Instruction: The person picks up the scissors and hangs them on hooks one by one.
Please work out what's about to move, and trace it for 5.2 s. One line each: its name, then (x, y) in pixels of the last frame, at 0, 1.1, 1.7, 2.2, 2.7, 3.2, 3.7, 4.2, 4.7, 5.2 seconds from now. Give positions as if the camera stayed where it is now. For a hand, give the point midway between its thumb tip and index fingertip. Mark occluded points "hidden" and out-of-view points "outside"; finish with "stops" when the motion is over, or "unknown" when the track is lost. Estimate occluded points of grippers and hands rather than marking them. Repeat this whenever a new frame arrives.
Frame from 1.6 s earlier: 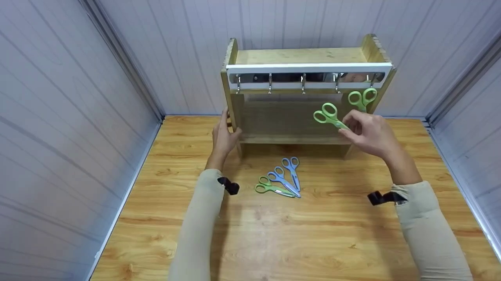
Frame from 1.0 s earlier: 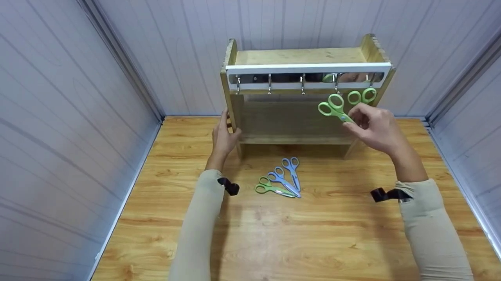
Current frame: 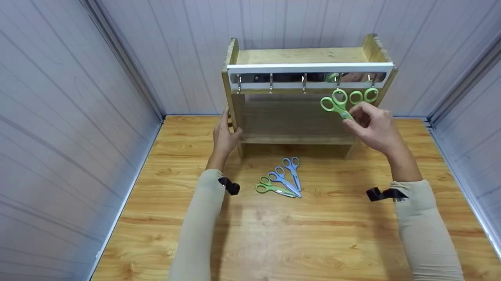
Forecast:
right hand: (346, 118) (338, 120) (332, 121) (329, 121) (329, 120) (331, 121) (332, 123) (331, 128) (330, 132) (325, 135)

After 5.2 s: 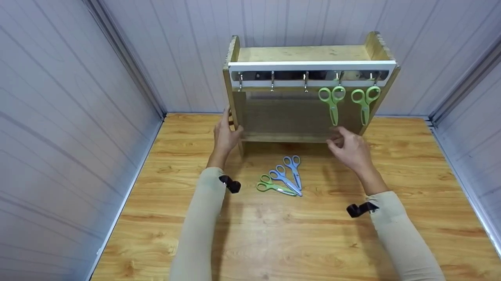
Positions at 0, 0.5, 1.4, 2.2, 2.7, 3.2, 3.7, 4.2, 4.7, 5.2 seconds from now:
right hand: (327, 134) (322, 137) (312, 142) (305, 149) (301, 155) (298, 160) (296, 163) (293, 168) (292, 172) (293, 173)

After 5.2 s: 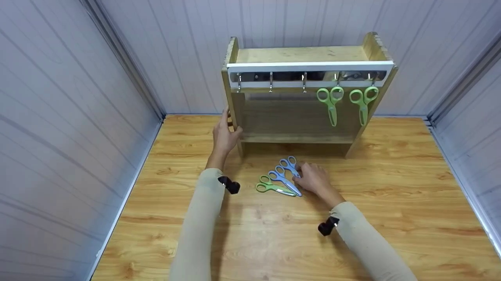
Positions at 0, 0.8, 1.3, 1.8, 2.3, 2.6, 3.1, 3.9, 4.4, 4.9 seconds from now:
blue scissors: (294, 169) (293, 170) (293, 170) (292, 170) (291, 170) (291, 170) (291, 170) (291, 165) (292, 161) (292, 156)
right hand: (293, 173) (294, 173) (294, 174) (296, 176) (295, 176) (294, 176) (295, 175) (295, 170) (297, 166) (296, 160)

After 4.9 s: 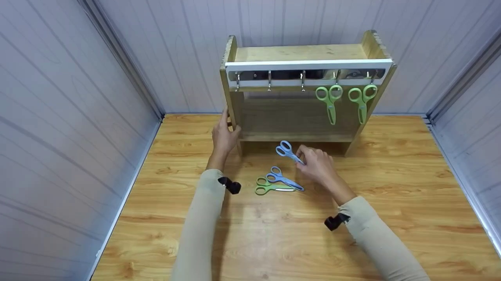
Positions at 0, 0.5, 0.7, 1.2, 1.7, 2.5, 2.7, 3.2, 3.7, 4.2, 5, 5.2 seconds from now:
blue scissors: (291, 155) (291, 150) (291, 148) (291, 144) (291, 138) (294, 129) (295, 127) (298, 120) (301, 115) (303, 109) (303, 104) (304, 104)
right hand: (295, 159) (295, 154) (295, 152) (295, 149) (294, 143) (298, 135) (299, 132) (302, 125) (305, 120) (307, 115) (306, 111) (306, 111)

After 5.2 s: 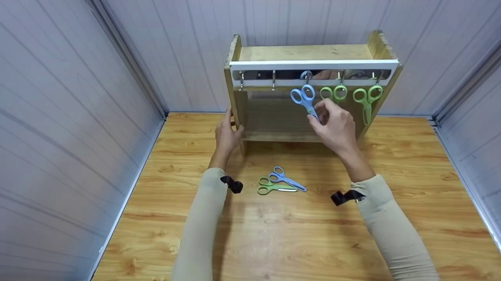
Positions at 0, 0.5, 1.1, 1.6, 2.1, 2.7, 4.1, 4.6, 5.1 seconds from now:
right hand: (310, 111) (310, 113) (308, 116) (305, 120) (301, 121) (305, 123) (290, 154) (286, 165) (285, 171)

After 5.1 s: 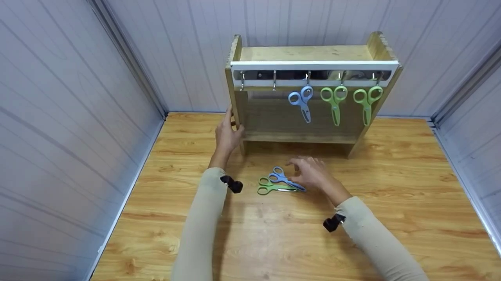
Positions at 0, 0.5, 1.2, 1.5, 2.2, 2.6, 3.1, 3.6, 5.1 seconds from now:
blue scissors: (286, 180) (286, 180) (286, 179) (286, 179) (286, 179) (286, 179) (286, 179) (286, 176) (285, 160)
right hand: (284, 171) (285, 177) (286, 180) (286, 180) (288, 181) (288, 181) (288, 181) (288, 178) (289, 163)

